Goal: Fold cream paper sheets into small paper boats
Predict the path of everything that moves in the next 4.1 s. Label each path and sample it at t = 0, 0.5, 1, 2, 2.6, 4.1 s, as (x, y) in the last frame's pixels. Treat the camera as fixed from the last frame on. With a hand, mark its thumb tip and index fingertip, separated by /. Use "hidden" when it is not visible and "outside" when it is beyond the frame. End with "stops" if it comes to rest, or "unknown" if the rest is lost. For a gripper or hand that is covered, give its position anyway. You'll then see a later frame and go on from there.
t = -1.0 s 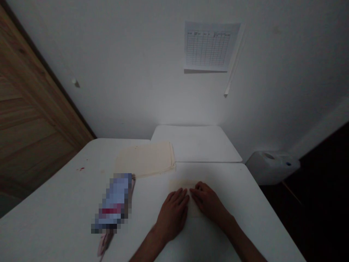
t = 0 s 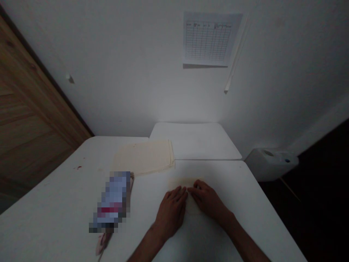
left hand: (182, 205)/(190, 194) (182, 205)/(188, 195) (182, 205)/(189, 196) (181, 209)/(188, 198) (177, 217)/(187, 206) (167, 203)/(172, 189)
right hand: (193, 193)/(188, 192) (193, 202)/(186, 191) (191, 213)/(186, 190) (190, 215)/(186, 189) stops

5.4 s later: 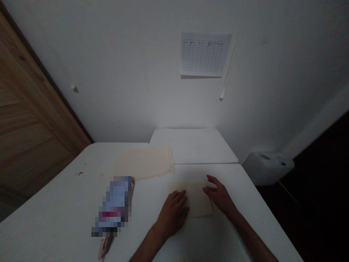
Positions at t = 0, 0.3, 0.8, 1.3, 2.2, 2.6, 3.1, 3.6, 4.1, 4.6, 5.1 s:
left hand: (186, 207)/(189, 200) (186, 208)/(189, 204) (189, 214)/(190, 206) (190, 213)/(190, 208) (195, 218)/(191, 207) (193, 214)/(191, 208) (186, 210)/(189, 211) (186, 215)/(192, 218) (186, 220)/(191, 222) (189, 213)/(189, 213) (189, 212)/(191, 211)
right hand: (205, 187)/(207, 177) (207, 194)/(210, 180) (210, 205)/(204, 204) (206, 206)/(204, 210) (205, 206)/(203, 210) (204, 207)/(202, 209) (195, 197)/(194, 194) (193, 194)/(189, 188) (192, 194)/(189, 187) (192, 193)/(189, 186) (194, 190)/(190, 183)

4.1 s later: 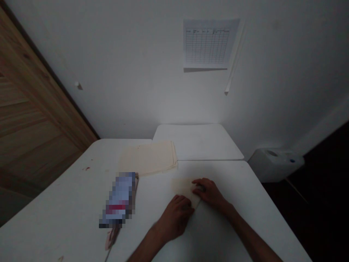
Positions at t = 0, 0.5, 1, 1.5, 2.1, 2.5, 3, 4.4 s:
left hand: (190, 216)/(194, 218) (192, 209)/(193, 209) (192, 208)/(194, 207) (192, 208)/(196, 202) (191, 205)/(196, 204) (194, 204)/(194, 207) (194, 211)/(195, 206) (193, 209)/(196, 208)

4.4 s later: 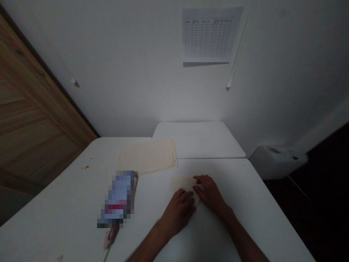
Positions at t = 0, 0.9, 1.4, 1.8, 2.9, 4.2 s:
left hand: (193, 208)/(196, 208) (193, 208)/(195, 207) (193, 208)/(195, 207) (193, 207)/(195, 207) (192, 205)/(195, 206) (187, 200)/(193, 199)
right hand: (196, 187)/(193, 179) (203, 211)/(196, 206) (209, 196)/(207, 193) (211, 191)/(208, 186) (209, 201)/(200, 191) (209, 190)/(209, 184)

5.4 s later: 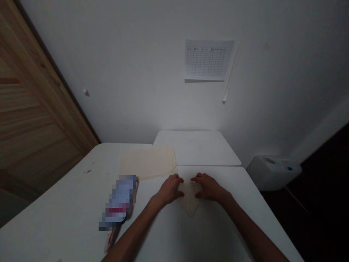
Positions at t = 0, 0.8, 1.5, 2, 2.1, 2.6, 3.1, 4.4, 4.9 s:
left hand: (182, 195)/(184, 183) (182, 195)/(184, 182) (183, 196)/(187, 186) (186, 194)/(186, 192) (186, 193)/(187, 191) (185, 193)/(187, 195) (184, 196)/(186, 196) (186, 203)/(191, 197) (186, 203)/(192, 198)
right hand: (197, 197)/(191, 181) (197, 198)/(192, 182) (197, 197)/(193, 187) (193, 191)/(193, 192) (193, 191)/(192, 192) (193, 192)/(191, 193) (198, 197)/(192, 194) (200, 201)/(190, 193) (200, 201)/(191, 193)

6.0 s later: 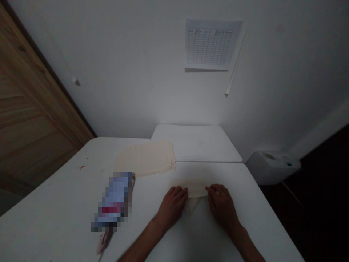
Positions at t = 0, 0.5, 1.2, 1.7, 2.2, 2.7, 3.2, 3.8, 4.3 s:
left hand: (182, 201)/(189, 196) (183, 201)/(189, 195) (172, 201)/(179, 196) (166, 201)/(171, 194) (181, 209)/(186, 196) (183, 214)/(183, 194) (178, 214)/(176, 194) (173, 192)/(175, 187) (179, 195)/(180, 180)
right hand: (210, 194)/(205, 189) (195, 194)/(188, 189) (195, 196)/(188, 190) (196, 196)/(188, 190) (196, 196)/(189, 189) (200, 198)/(193, 189) (209, 197)/(206, 189) (206, 190)/(204, 183) (196, 194)/(192, 178)

